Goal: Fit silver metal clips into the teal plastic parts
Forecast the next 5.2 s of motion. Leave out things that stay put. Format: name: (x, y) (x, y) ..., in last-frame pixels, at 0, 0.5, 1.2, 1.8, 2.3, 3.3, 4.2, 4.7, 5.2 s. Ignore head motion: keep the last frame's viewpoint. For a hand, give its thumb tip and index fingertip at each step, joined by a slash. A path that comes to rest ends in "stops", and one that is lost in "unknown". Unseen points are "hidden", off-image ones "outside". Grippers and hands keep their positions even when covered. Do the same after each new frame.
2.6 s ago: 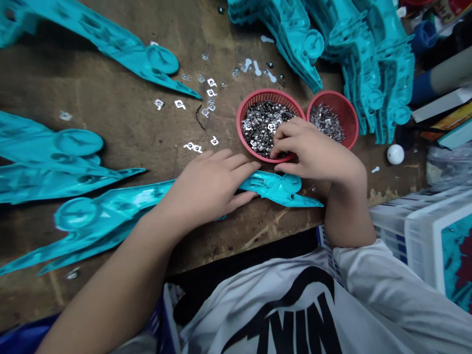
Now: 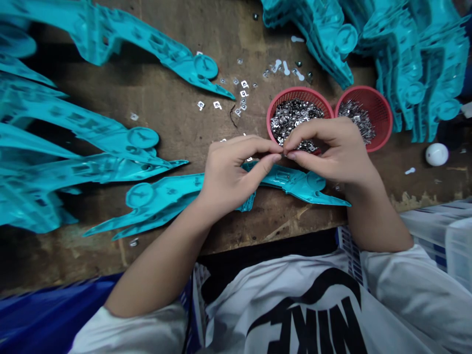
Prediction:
small silver metal clip: (284, 153) (287, 158) (289, 162) (290, 163) (283, 153) (298, 137) (280, 151) (283, 166) (281, 172)
left hand: (282, 154)/(284, 156) (283, 159)/(284, 159) (284, 162)/(287, 163) (284, 164)/(289, 164) (279, 153)/(284, 155) (275, 156)/(289, 135) (275, 155)/(280, 160) (280, 174)/(276, 169) (271, 184)/(271, 170)
right hand: (281, 154)/(279, 153) (281, 160)/(284, 157) (281, 167)/(296, 161) (280, 172)/(296, 159) (279, 160)/(285, 153) (290, 138)/(294, 141) (273, 156)/(277, 154) (281, 168)/(282, 169) (281, 169)/(277, 174)

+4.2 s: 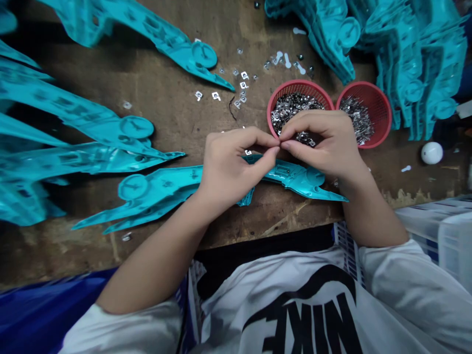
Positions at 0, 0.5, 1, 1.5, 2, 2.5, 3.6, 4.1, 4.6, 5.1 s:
small silver metal clip: (280, 144) (283, 160) (280, 166) (280, 167) (278, 169) (278, 168) (275, 168) (270, 176) (269, 179) (283, 145)
left hand: (275, 147)/(281, 153) (280, 168)/(275, 163) (269, 179)/(270, 165) (272, 179)/(274, 168) (276, 182)/(271, 167) (273, 179)/(271, 165) (275, 180)/(274, 161) (273, 178)/(276, 159) (269, 181)/(273, 164) (287, 169)/(281, 160)
right hand: (274, 148)/(278, 147) (281, 162)/(282, 163) (281, 163)/(277, 169) (282, 163)/(274, 170) (278, 166)/(270, 173) (279, 166)/(273, 171) (273, 166)/(264, 170) (270, 174)/(271, 174) (272, 176)/(276, 181) (276, 146)/(278, 151)

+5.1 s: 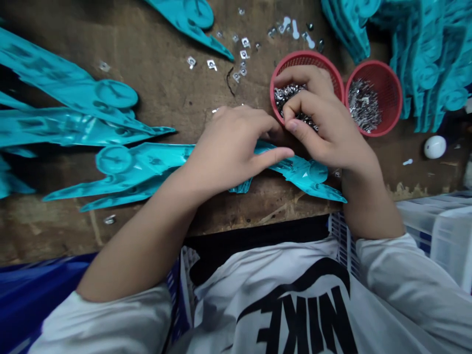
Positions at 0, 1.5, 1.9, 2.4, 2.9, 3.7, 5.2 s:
small silver metal clip: (287, 124) (286, 124) (281, 120) (287, 134) (276, 160) (276, 162) hidden
left hand: (290, 152)/(283, 144) (264, 128)/(268, 134) (274, 121)/(279, 130) (279, 156)/(271, 146) (270, 168)/(270, 160) (270, 168)/(272, 158) (267, 169)/(265, 156)
right hand: (279, 124)/(280, 131) (282, 127)/(280, 131) (279, 117)/(277, 119) (287, 132)/(276, 143) (278, 155)/(273, 164) (279, 156)/(273, 167) (454, 118)/(420, 100)

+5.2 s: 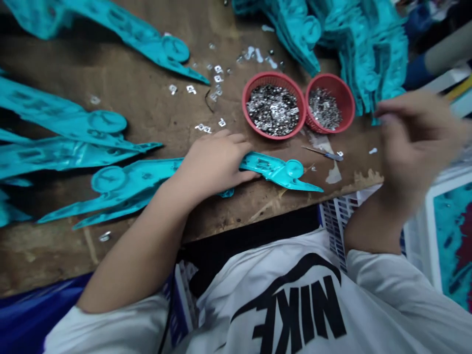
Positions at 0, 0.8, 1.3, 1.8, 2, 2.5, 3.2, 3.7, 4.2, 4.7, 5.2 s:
long teal plastic bow-shaped part: (223, 173) (231, 182) stops
left hand: (251, 172)/(247, 161) (263, 164)/(257, 145) (253, 156)/(250, 150) (252, 157)/(251, 152) (254, 157)/(251, 151) (255, 155)/(250, 152) (257, 154)/(250, 149) (258, 157)/(252, 152) (261, 157)/(255, 145) (259, 157)/(254, 148) (260, 158)/(254, 149)
right hand: (378, 111)/(358, 100) (290, 173)/(281, 167) (289, 169)/(282, 166) (289, 166)/(277, 163) (285, 166)/(264, 161) (285, 166)/(269, 161) (284, 166)/(277, 168) (288, 161)/(281, 157) (267, 163)/(262, 158) (271, 162)/(269, 161) (272, 169)/(271, 166)

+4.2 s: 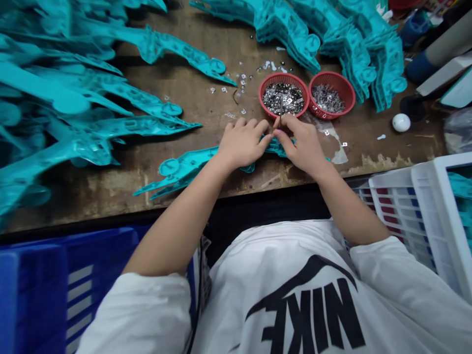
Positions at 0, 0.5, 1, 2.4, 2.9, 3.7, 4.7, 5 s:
long teal plastic bow-shaped part: (150, 44) (150, 44) (150, 44) (136, 0) hidden (244, 139) (242, 149) (238, 150)
left hand: (270, 135)/(266, 131) (268, 136)/(265, 133) (269, 136)/(265, 134) (200, 8)/(186, 21) unknown
right hand: (271, 131)/(269, 132) (274, 129)/(274, 134) (275, 134)/(276, 138) (329, 139)/(323, 137) (360, 126)/(349, 116) (292, 151)/(285, 122) (283, 158)/(280, 136) (281, 161)/(278, 136)

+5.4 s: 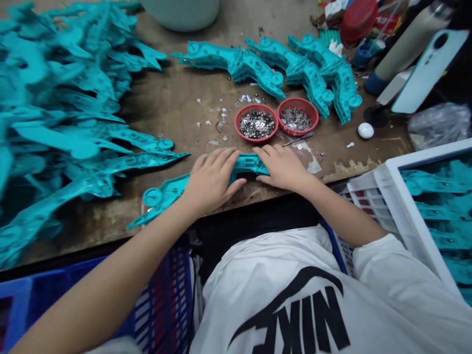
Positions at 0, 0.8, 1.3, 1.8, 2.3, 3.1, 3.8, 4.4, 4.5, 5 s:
long teal plastic bow-shaped part: (217, 173) (224, 176) (234, 175) (233, 174) (235, 172) stops
small silver metal clip: hidden hidden (298, 112) (288, 109) (261, 155) (260, 156) hidden hidden hidden hidden
left hand: (240, 177)/(235, 153) (248, 177)/(253, 158) (252, 167)/(260, 159) (257, 169)/(263, 154) (269, 170)/(262, 157) (265, 167)/(261, 159) (269, 169)/(263, 155) stops
right hand: (258, 177)/(252, 148) (296, 127)/(292, 130) (297, 112)/(295, 116) (289, 109)/(285, 116) (264, 150)/(258, 157) (266, 157)/(262, 160) (266, 138)/(259, 141) (270, 129)/(262, 133) (272, 125)/(263, 130) (260, 125)/(261, 127)

